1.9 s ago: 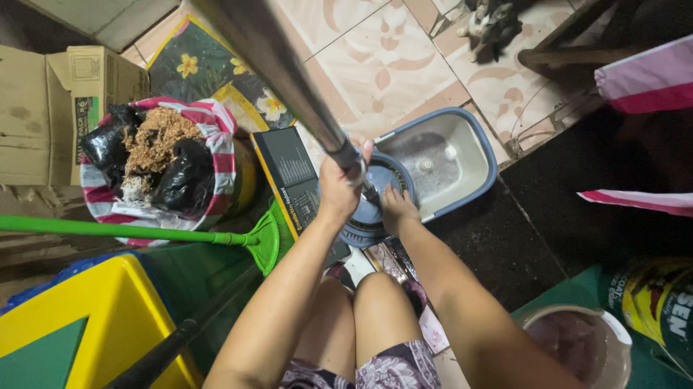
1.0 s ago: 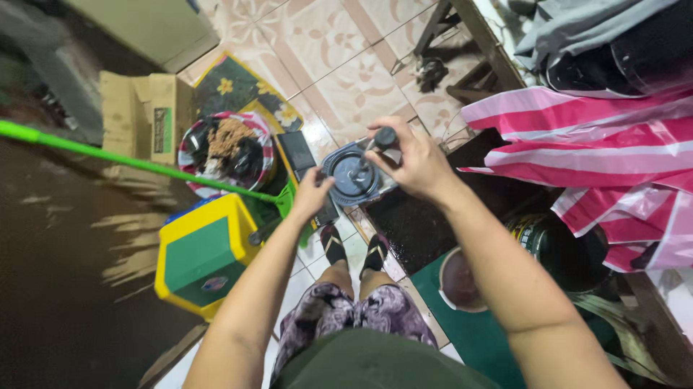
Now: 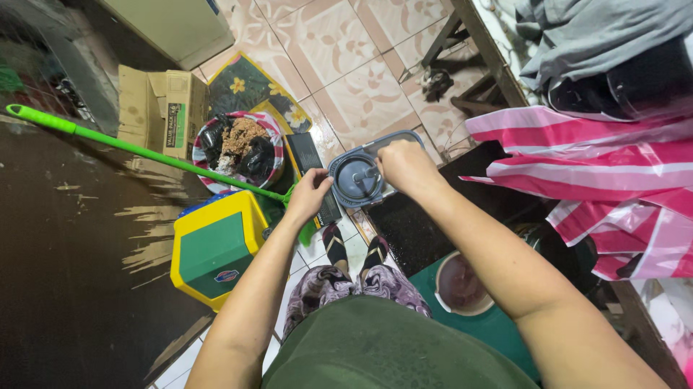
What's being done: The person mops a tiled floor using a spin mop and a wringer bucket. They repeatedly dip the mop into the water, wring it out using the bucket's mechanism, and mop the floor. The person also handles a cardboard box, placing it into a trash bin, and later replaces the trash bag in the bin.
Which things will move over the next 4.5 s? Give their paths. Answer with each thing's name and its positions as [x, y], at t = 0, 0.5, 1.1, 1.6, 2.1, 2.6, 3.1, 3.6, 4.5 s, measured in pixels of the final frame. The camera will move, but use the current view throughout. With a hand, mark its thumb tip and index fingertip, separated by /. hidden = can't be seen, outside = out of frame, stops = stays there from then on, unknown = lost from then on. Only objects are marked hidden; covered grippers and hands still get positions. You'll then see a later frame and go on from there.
spin mop with metal handle and round blue head: [371, 175] [364, 169] [378, 141] [361, 163] [375, 153] [362, 163] [372, 153] [358, 165] [355, 167]
left hand: [331, 179]/[326, 173] [327, 192]/[322, 186] [333, 191]/[328, 187] [327, 204]/[321, 200] [335, 201]/[328, 196] [327, 209]/[320, 204] [338, 205]/[332, 200] [323, 214]/[317, 209] [330, 219]/[325, 216]
right hand: [376, 162]/[385, 163] [363, 181]/[369, 180] [390, 147]/[399, 153] [366, 159]/[370, 165] [389, 146]/[393, 160] [367, 164]/[370, 168] [387, 145]/[389, 156] [363, 166]/[369, 169] [358, 164]/[363, 169]

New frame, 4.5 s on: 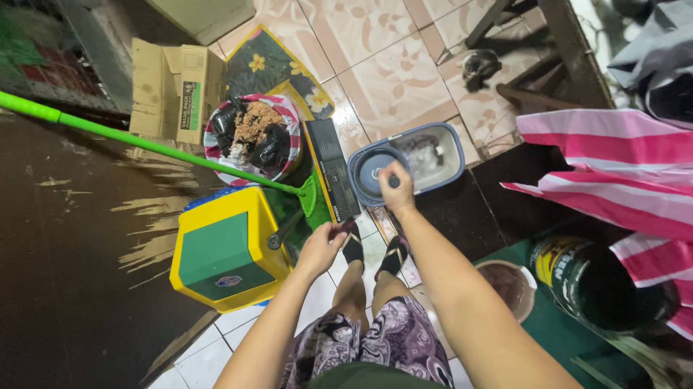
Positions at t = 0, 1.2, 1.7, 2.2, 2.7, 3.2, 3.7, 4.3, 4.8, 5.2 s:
spin mop with metal handle and round blue head: [378, 173] [395, 184] [448, 240] [496, 274] [594, 372] outside [462, 331] [438, 359] [430, 342] [457, 309]
left hand: [343, 234]/[338, 228] [351, 253]/[344, 246] [391, 258]/[381, 246] [391, 270]/[380, 259] [394, 254]/[385, 241] [333, 239]/[328, 224] [361, 279]/[360, 262] [372, 340]/[373, 321] [356, 369]/[356, 349] [366, 347]/[364, 330]
right hand: [381, 170]/[387, 176] [397, 174]/[400, 178] [483, 193]/[488, 209] [588, 208]/[584, 230] outside outside [489, 341]/[493, 347] outside/[414, 382] [392, 370]/[397, 360] [395, 346]/[414, 334]

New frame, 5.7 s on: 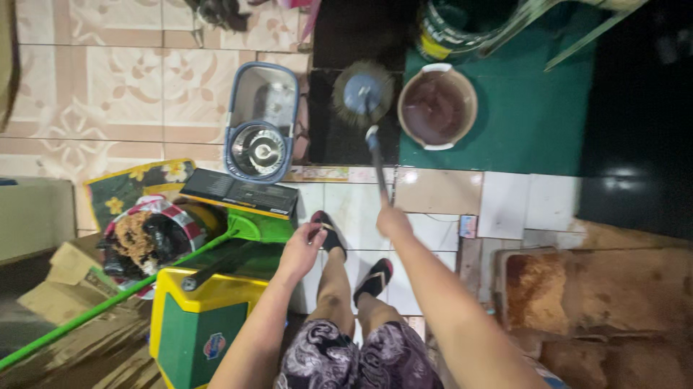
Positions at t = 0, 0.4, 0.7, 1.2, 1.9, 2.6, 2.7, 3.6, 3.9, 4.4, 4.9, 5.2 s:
spin mop with metal handle and round blue head: [372, 138] [346, 150] [333, 119] [344, 218] [360, 269] [351, 272] [350, 281] [399, 325] [439, 308] [353, 380] [396, 370] [464, 368]
left hand: [324, 232]/[318, 226] [328, 237]/[323, 232] [299, 248]/[293, 244] [334, 270]/[329, 262] [329, 322]/[322, 313] [321, 364]/[316, 352] [322, 378]/[318, 366] outside outside outside outside outside
right hand: [387, 216]/[387, 187] [369, 231]/[368, 204] [354, 187]/[352, 158] [377, 296]/[368, 262] [394, 337]/[392, 307] [378, 320]/[380, 304] [375, 331]/[378, 313] outside/[421, 373] [437, 365]/[445, 346] outside outside outside

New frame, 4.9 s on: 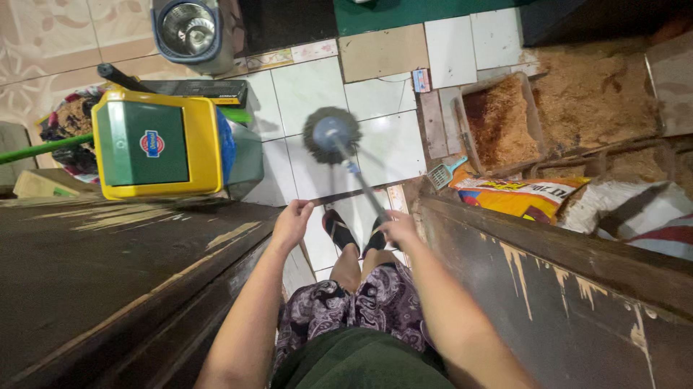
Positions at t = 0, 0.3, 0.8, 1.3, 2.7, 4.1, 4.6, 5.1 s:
spin mop with metal handle and round blue head: [352, 168] [419, 152] [359, 191] [405, 175] outside outside outside outside
left hand: [310, 204]/[306, 204] [324, 212]/[318, 213] [329, 214]/[325, 216] [366, 191]/[360, 192] [317, 69]/[312, 80] outside outside outside
right hand: [382, 228]/[384, 212] [429, 209]/[430, 201] [383, 252]/[382, 234] [422, 227]/[428, 212] [420, 41]/[434, 27] outside outside outside

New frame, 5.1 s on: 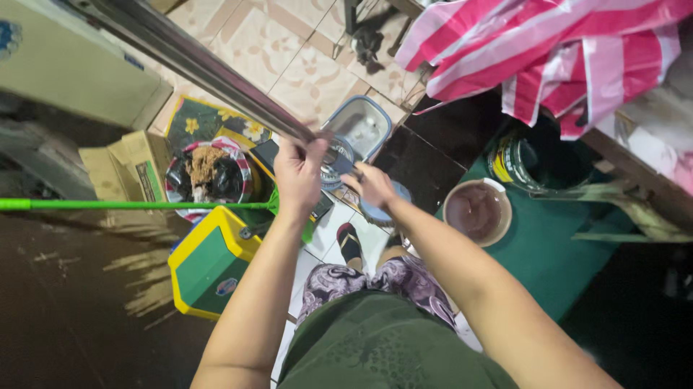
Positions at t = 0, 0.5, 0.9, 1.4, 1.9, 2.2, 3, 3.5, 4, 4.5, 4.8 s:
spin mop with metal handle and round blue head: [309, 140] [281, 122] [256, 149] [289, 122] [313, 99] [274, 80] [279, 81] [266, 88] [271, 94] [278, 105] [292, 117]
left hand: [322, 139]/[315, 128] [296, 91]/[290, 98] [239, 106]/[247, 113] [305, 91]/[303, 98] [343, 127]/[320, 115] [286, 151]/[265, 149] [285, 174]/[277, 175] [290, 179]/[282, 180] [286, 185]/[279, 186] [288, 191]/[281, 193] [292, 195]/[285, 197]
right hand: [345, 180]/[354, 176] [368, 183]/[369, 138] [380, 157]/[392, 117] [361, 144]/[356, 100] [272, 7]/[284, 15] [267, 31]/[276, 36] [296, 27]/[306, 36] [274, 57]/[286, 62] [269, 51]/[277, 55] [278, 79]/[293, 80] [301, 100]/[313, 105]

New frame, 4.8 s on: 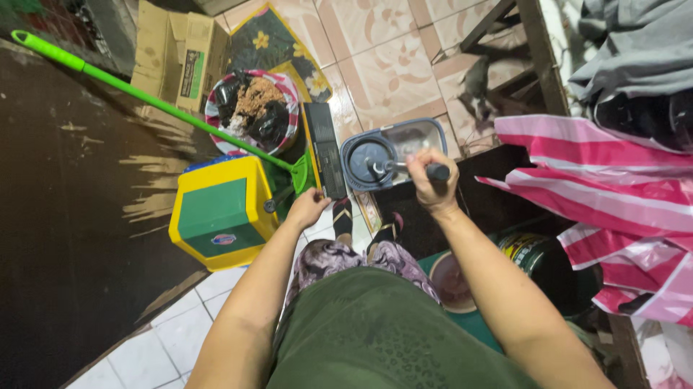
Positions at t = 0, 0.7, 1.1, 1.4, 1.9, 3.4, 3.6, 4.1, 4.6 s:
spin mop with metal handle and round blue head: [391, 166] [383, 162] [380, 158] [396, 158] [378, 162] [389, 154] [382, 151] [382, 152] [387, 149]
left hand: [329, 202]/[320, 196] [331, 206]/[322, 200] [335, 204]/[327, 197] [340, 191]/[333, 185] [331, 200]/[324, 195] [348, 197]/[341, 189] [347, 197]/[341, 190] [337, 205]/[329, 198] [347, 200]/[341, 192]
right hand: [410, 158]/[418, 170] [392, 162]/[397, 171] [383, 155]/[388, 160] [407, 167]/[416, 172] [386, 156]/[389, 162] [401, 152]/[412, 159] [394, 142]/[401, 153] [386, 151]/[395, 153] [402, 141]/[406, 152]

